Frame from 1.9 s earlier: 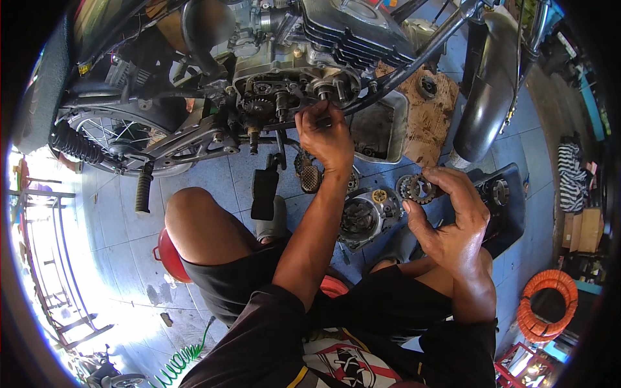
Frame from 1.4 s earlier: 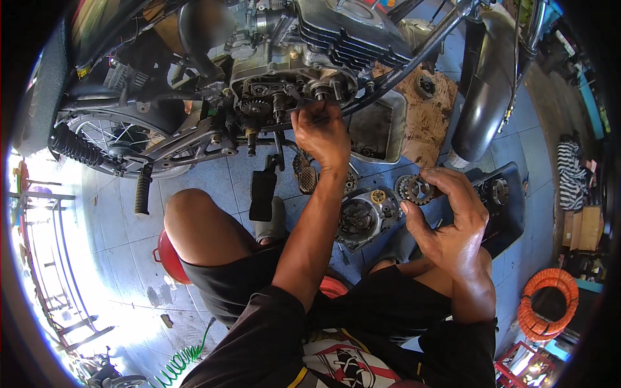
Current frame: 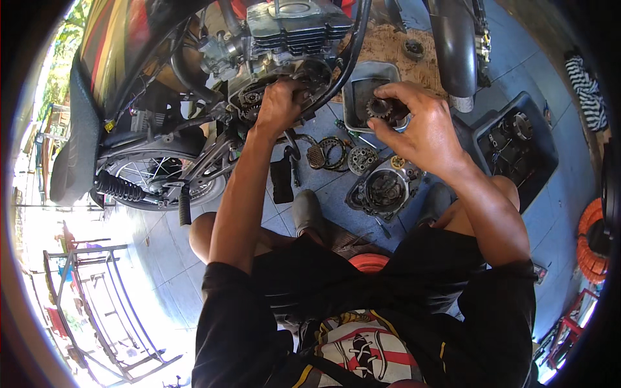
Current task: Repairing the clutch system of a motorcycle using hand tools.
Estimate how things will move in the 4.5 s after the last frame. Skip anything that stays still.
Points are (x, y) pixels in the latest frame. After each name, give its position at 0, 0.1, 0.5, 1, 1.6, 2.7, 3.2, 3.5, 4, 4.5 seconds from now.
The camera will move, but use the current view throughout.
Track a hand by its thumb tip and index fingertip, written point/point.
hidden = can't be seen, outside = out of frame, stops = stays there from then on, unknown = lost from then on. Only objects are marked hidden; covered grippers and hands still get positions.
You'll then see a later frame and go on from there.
small steel gear: (379, 108) (378, 110) (368, 115) (312, 91) (307, 88) (308, 83) (308, 84) (306, 82) (305, 87) (304, 91)
left hand: (302, 94)/(303, 88) (301, 94)/(302, 87) (301, 90)/(299, 79) (213, 99)/(215, 96) (203, 106)/(206, 102) (197, 117)/(198, 113) (236, 111)/(236, 107) (267, 97)/(267, 92) (285, 93)/(285, 86) (234, 75)/(240, 72)
right hand: (379, 123)/(381, 93) (376, 125)/(379, 93) (367, 133)/(366, 96) (310, 100)/(321, 85) (307, 98)/(317, 87) (299, 92)/(318, 84) (298, 94)/(318, 82) (297, 92)/(316, 82) (310, 113)/(327, 104) (450, 223)/(457, 216)

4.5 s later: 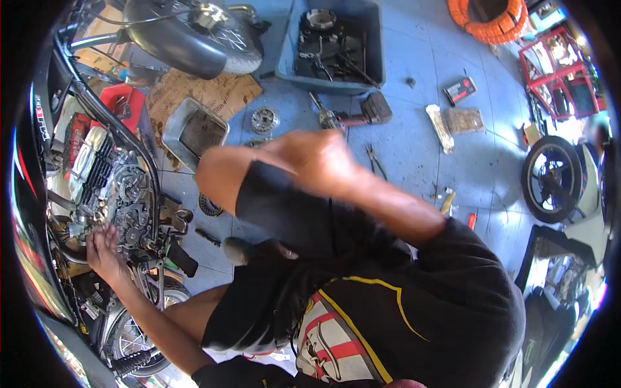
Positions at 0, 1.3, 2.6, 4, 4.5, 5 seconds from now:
metal T-handle socket wrench: hidden outside (183, 174) (176, 130) (180, 134) (179, 136)
left hand: (98, 231)/(100, 225) (144, 188)/(142, 191) (143, 188)/(142, 194) (142, 191)/(138, 195) (144, 187)/(138, 189) (141, 188)/(134, 192)
right hand: (284, 162)/(283, 151) outside (188, 171)/(197, 156) (188, 150)/(195, 147) (190, 156)/(196, 149) (190, 156)/(195, 150)

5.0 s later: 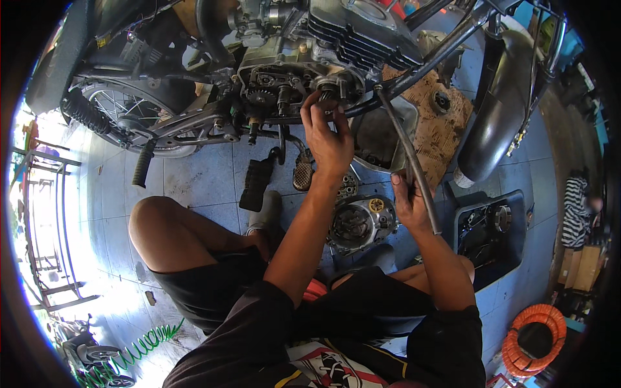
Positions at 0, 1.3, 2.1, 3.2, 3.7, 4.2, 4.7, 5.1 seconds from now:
small steel gear: (328, 99) (321, 108) (325, 112) (324, 118) stops
metal T-handle socket wrench: (409, 155) (396, 160) (375, 86) (377, 82) (389, 74) (396, 70) (388, 74) (391, 69)
right hand: (391, 176)/(396, 178) (390, 180)/(393, 178) (398, 140)/(394, 133) (397, 137)/(392, 135) (399, 135)/(395, 137) (406, 134)/(401, 140) (405, 129)/(399, 137) (405, 126)/(400, 135)

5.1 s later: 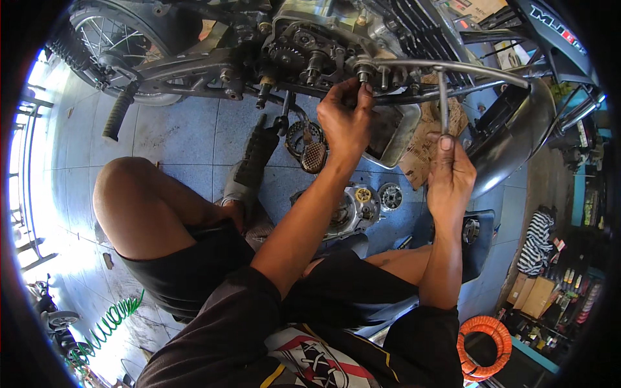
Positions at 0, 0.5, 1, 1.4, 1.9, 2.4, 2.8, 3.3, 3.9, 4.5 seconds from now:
metal T-handle socket wrench: (441, 77) (426, 72) (419, 70) (448, 65) (423, 68) (425, 122) (390, 138) (391, 156) (390, 139) (399, 145)
left hand: (366, 87)/(357, 84) (365, 89)/(357, 87) (365, 87)/(358, 87) (366, 88)/(359, 89) (366, 88)/(358, 88) (368, 93)/(357, 85) (358, 99)/(368, 73) (358, 98)/(369, 75) (362, 96)/(366, 76) (364, 96)/(357, 81)
right hand: (440, 137)/(427, 141) (443, 131)/(432, 138) (447, 129)/(436, 138) (449, 131)/(437, 142) (445, 127)/(436, 136) (428, 161)/(432, 153) (404, 163)/(415, 155) (406, 164)/(417, 154) stops

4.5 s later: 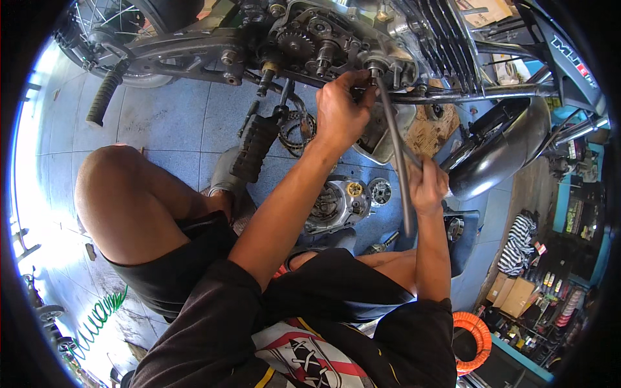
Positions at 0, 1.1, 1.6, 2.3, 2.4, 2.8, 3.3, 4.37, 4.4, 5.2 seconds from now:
metal T-handle socket wrench: (400, 145) (402, 156) (394, 136) (395, 141) (398, 146) (415, 154) (444, 97) (474, 145) (473, 146) (452, 147)
left hand: (370, 91)/(363, 75) (370, 91)/(363, 78) (370, 89)/(364, 77) (371, 91)/(366, 78) (370, 91)/(365, 78) (370, 91)/(364, 78) (375, 89)/(363, 78) (373, 105)/(361, 85) (373, 106)/(362, 83) (370, 89)/(367, 69)
right hand: (409, 161)/(419, 155) (409, 160)/(419, 155) (409, 157)/(418, 156) (409, 158)/(418, 156) (409, 157)/(418, 156) (415, 157)/(421, 153) (445, 151)/(425, 150) (452, 189)/(434, 180) (452, 189)/(434, 181) (439, 192)/(430, 183)

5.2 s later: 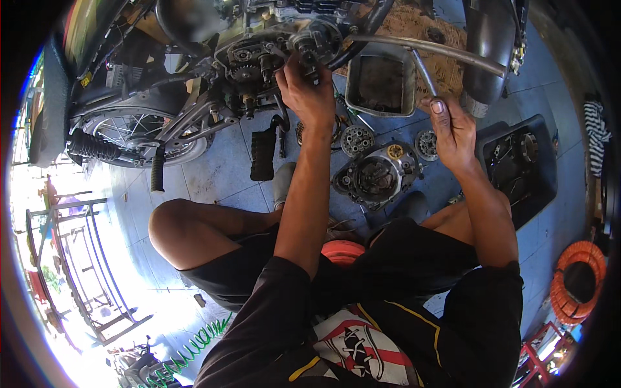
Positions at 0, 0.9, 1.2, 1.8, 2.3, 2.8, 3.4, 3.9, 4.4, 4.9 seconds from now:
small steel gear: (310, 70) (313, 67) (312, 64) (315, 60) (309, 72) (302, 67) (314, 65) (310, 50) stops
metal T-handle socket wrench: (414, 53) (401, 86) (407, 68) (407, 71) (411, 69) (439, 76) (429, 72) (426, 66) (413, 68) (410, 68)
left hand: (319, 63)/(300, 53) (324, 59)/(305, 55) (326, 60)/(305, 56) (325, 57)/(303, 55) (300, 81)/(304, 64) (277, 83)/(296, 43) (305, 72)/(303, 59) (305, 61)/(303, 48) (302, 61)/(313, 54) (300, 58)/(312, 54)
right hand: (433, 103)/(426, 101) (411, 109)/(410, 103) (422, 105)/(420, 100) (421, 104)/(421, 100) (427, 105)/(424, 102) (440, 113)/(431, 109) (434, 112)/(427, 109) (429, 110)/(421, 108) (423, 111)/(417, 110) (424, 112)/(419, 108)

